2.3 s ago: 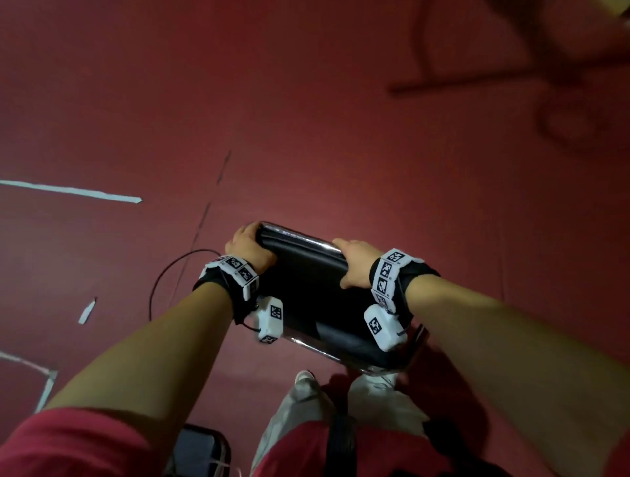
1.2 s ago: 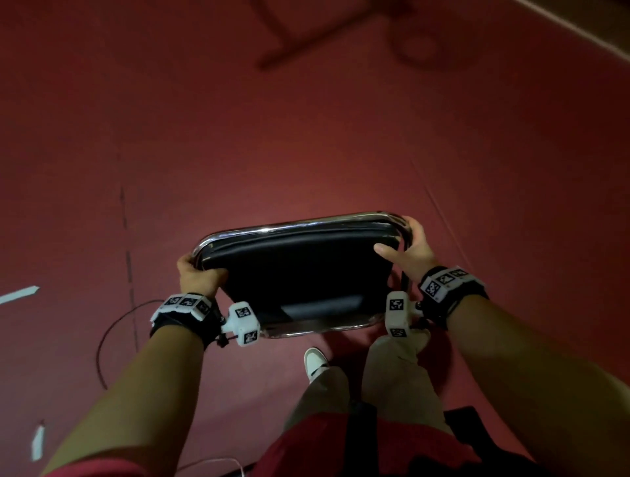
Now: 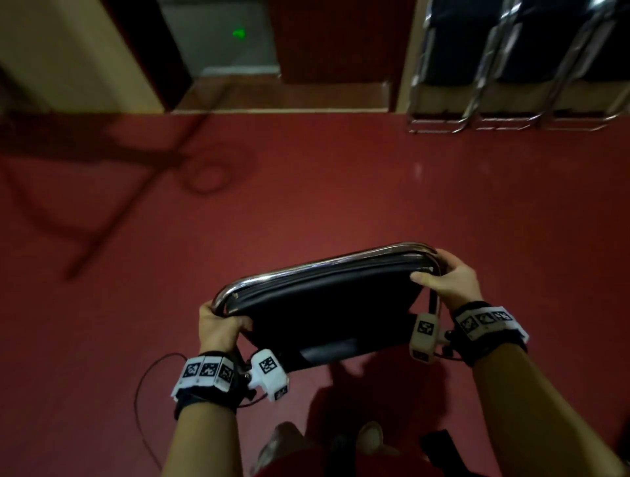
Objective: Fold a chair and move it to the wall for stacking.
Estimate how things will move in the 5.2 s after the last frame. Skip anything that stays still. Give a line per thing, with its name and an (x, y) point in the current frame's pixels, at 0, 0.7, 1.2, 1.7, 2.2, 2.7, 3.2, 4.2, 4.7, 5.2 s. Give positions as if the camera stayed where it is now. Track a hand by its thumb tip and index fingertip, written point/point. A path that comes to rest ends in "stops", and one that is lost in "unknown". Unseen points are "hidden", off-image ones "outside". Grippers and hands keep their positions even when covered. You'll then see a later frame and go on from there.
black folding chair with chrome frame: (333, 315) (475, 84) (579, 30) outside outside outside outside outside outside outside
left hand: (248, 328)/(228, 304) (407, 106)/(403, 89) (496, 62)/(490, 50) (532, 30)/(524, 21) outside outside outside (453, 1)/(444, 0) (449, 6)/(440, 7) (445, 7)/(438, 9)
right hand: (413, 276)/(428, 254) (581, 128)/(617, 121) outside outside outside outside outside outside outside outside

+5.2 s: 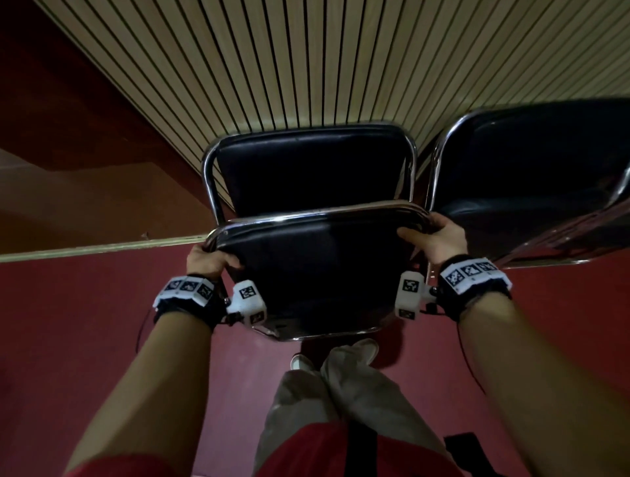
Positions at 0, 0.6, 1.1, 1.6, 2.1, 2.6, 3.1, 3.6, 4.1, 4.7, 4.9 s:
black folding chair with chrome frame: (323, 275) (318, 255) (320, 257) (329, 261) (324, 360) hidden hidden hidden hidden hidden hidden
left hand: (239, 266)/(226, 250) (244, 241)/(218, 223) unknown
right hand: (399, 231)/(412, 224) (393, 206)/(420, 203) (381, 272)/(382, 272) (390, 261)/(386, 264) outside unknown

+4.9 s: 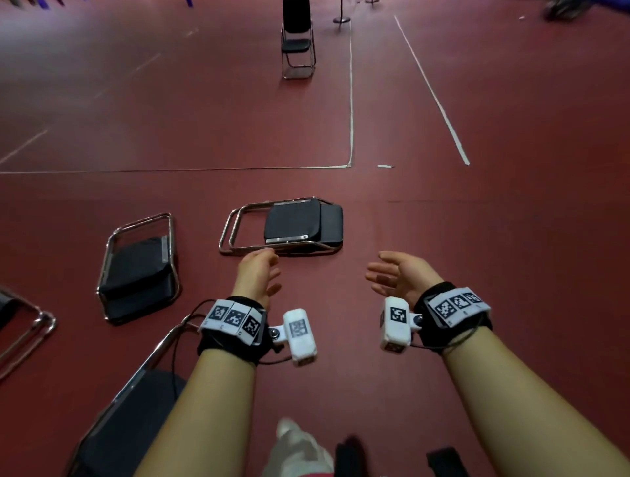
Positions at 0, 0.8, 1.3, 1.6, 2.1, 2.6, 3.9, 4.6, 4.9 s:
black folding chair with chrome frame: (287, 225) (287, 225) (287, 225) (287, 225) (287, 225) (287, 225) (286, 224) (267, 233) (265, 236)
left hand: (277, 257)/(280, 251) (293, 138)/(295, 136) (308, 142)/(309, 140) (314, 181)/(315, 179) (317, 240)/(318, 237) (324, 245)/(324, 247) (316, 239)/(319, 241) (270, 250)/(272, 252) (264, 253)/(267, 256)
right hand: (381, 257)/(377, 256) (346, 140)/(344, 141) (344, 142)/(344, 142) (341, 178)/(341, 180) (335, 230)/(334, 230) (339, 245)/(337, 243) (335, 247)/(334, 249) (315, 251)/(313, 259) (310, 247)/(307, 251)

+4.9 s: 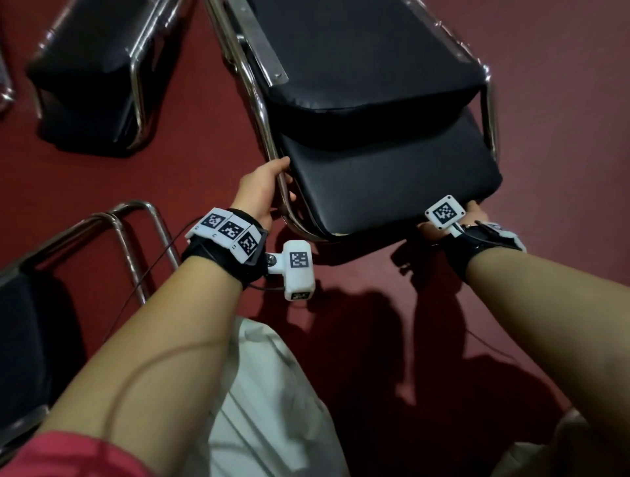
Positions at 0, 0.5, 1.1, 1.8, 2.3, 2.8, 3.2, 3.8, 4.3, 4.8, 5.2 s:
black folding chair with chrome frame: (364, 84) (368, 97) (389, 140) (523, 64) hidden hidden hidden hidden hidden hidden hidden
left hand: (288, 161)/(290, 176) (297, 177)/(298, 186) (316, 232)/(280, 227) (351, 376)/(204, 335) unknown
right hand: (471, 200)/(447, 202) (487, 185)/(472, 167) (574, 181)/(561, 175) unknown

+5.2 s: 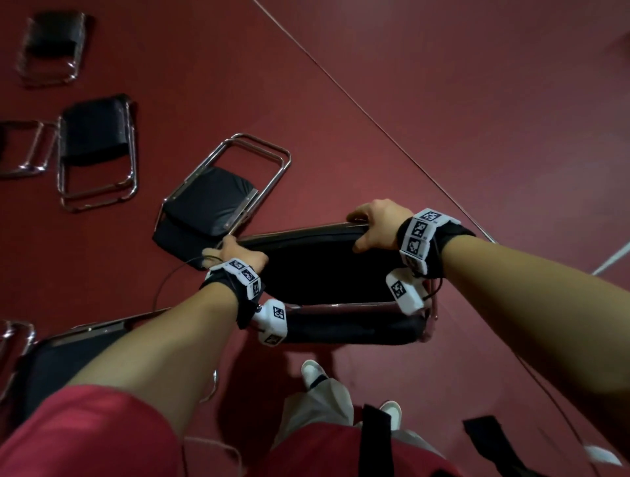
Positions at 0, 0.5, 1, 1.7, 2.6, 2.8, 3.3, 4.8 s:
black folding chair with chrome frame: (330, 285) (325, 252) (348, 224) (328, 266) outside outside hidden hidden
left hand: (262, 263)/(238, 246) (250, 242)/(238, 231) (279, 238)/(269, 232) (264, 317)/(245, 323) unknown
right hand: (355, 246)/(350, 214) (347, 196)/(383, 167) (372, 152)/(388, 138) (330, 197)/(333, 160) outside outside unknown

